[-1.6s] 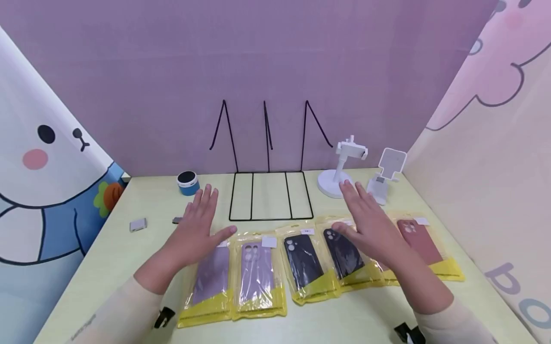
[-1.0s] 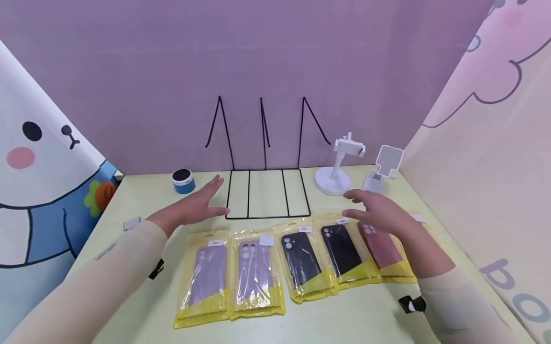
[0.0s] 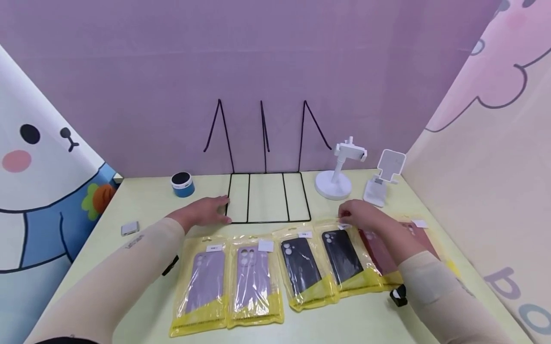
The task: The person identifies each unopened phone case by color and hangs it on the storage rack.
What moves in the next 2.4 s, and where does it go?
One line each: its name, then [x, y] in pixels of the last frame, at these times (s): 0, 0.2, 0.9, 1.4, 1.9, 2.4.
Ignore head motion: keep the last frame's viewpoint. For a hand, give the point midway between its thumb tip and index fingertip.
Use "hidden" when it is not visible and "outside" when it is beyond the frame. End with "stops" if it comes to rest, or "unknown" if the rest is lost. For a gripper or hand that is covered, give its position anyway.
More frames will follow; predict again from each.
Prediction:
black phone case in yellow pouch: [343, 255] [345, 253] [345, 241] [337, 208] [328, 183] [324, 178]
right hand: [339, 221] [341, 217] [347, 202] [350, 182] [345, 154] [333, 146]

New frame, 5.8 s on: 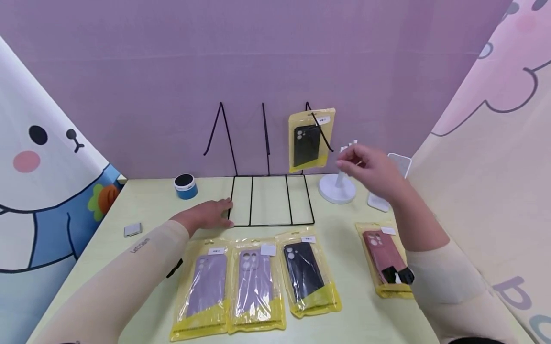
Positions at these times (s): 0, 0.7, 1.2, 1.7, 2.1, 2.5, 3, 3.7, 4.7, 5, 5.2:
black phone case in yellow pouch: [306, 270] [306, 270] [306, 270] [305, 270] [305, 274] [307, 270] [310, 250] [314, 202] [327, 181] [317, 175] [317, 172]
right hand: [335, 165] [305, 216] [301, 231] [302, 237] [309, 238] [311, 229] [316, 212] [328, 185] [336, 152] [332, 148] [329, 144]

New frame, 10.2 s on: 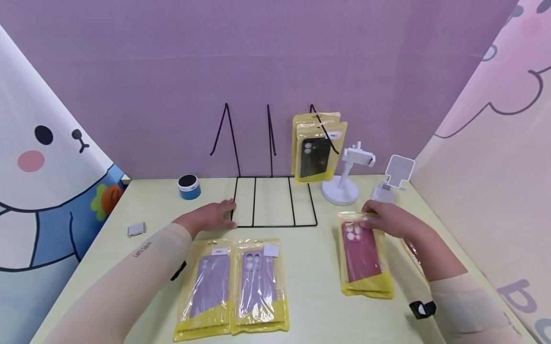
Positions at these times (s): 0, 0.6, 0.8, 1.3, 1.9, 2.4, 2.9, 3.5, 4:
red phone case in yellow pouch: [362, 252] [339, 242] [330, 231] [316, 221] [288, 205] [276, 185] [276, 177] [268, 169] [266, 159]
right hand: [361, 222] [349, 211] [343, 207] [325, 195] [295, 177] [284, 156] [278, 151] [277, 139] [275, 130]

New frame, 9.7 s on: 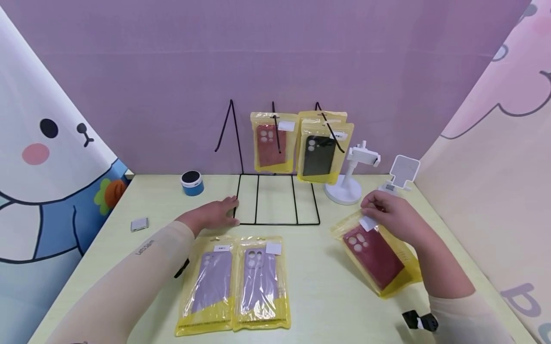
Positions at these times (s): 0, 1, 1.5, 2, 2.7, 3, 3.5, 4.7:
red phone case in yellow pouch: [375, 254] [308, 205] [292, 193] [287, 184] [270, 174] [275, 174] [273, 157] [278, 154]
right hand: [361, 210] [322, 177] [306, 160] [299, 146] [287, 148] [287, 142] [286, 133] [289, 126]

